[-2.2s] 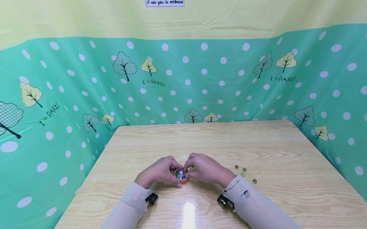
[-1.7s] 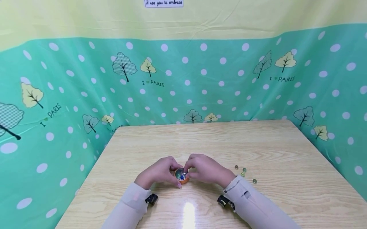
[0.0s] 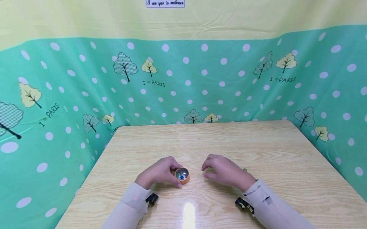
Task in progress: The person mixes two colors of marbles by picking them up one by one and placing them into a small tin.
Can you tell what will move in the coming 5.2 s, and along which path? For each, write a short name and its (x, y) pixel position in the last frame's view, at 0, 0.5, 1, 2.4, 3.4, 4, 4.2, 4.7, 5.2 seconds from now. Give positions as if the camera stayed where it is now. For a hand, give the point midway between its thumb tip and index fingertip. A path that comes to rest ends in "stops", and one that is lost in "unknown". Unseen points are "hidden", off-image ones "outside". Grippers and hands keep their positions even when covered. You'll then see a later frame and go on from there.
dark glass marble: hidden hidden hidden (237, 167) (232, 165) (227, 166) (225, 166) (219, 166) (213, 165)
right hand: (202, 175) (211, 173) (224, 171) (236, 170) (231, 169) (226, 169) (224, 169) (218, 168) (211, 168)

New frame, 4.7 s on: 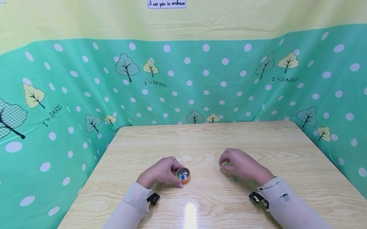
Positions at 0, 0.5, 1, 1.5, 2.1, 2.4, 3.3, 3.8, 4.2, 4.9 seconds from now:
dark glass marble: (221, 166) (214, 165) (209, 164) (205, 165) (198, 166) (195, 168) (189, 171) (187, 173) (187, 173) hidden
right hand: (219, 169) (213, 168) (208, 167) (203, 168) (196, 168) (192, 170) (186, 174) stops

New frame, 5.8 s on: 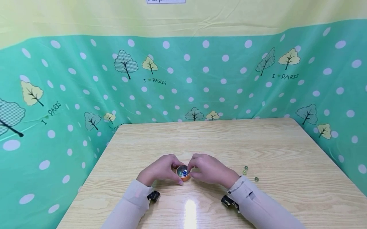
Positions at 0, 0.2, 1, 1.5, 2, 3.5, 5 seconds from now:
right hand: (187, 175) (188, 175) (195, 176) (202, 175) (208, 175) (230, 178) (249, 171)

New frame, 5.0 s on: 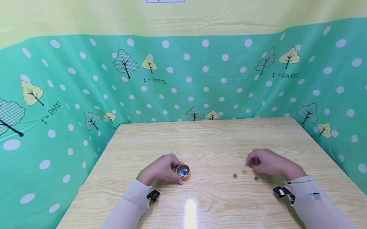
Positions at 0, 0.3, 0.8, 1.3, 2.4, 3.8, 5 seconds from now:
green glass marble: (251, 165) (251, 166) (248, 165) (243, 161) (231, 159) (213, 159) (200, 163)
right hand: (249, 170) (249, 169) (246, 168) (242, 164) (230, 161) (211, 163) (197, 166)

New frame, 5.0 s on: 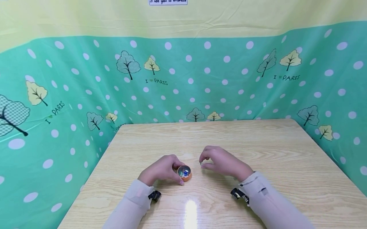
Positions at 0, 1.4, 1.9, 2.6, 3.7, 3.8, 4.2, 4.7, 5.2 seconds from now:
green glass marble: (201, 163) (189, 170) (189, 170) (188, 172) hidden hidden hidden hidden hidden
right hand: (199, 167) (187, 175) (186, 175) (187, 175) (189, 174) (190, 175) (196, 174) (205, 174) (213, 174)

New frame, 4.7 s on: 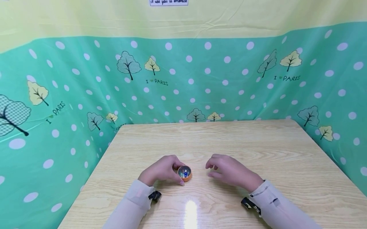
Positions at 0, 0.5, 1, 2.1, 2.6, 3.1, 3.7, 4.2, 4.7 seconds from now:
right hand: (206, 174) (213, 174) (221, 172) (243, 174) (244, 176) (243, 174) (243, 171) (243, 170) (241, 167)

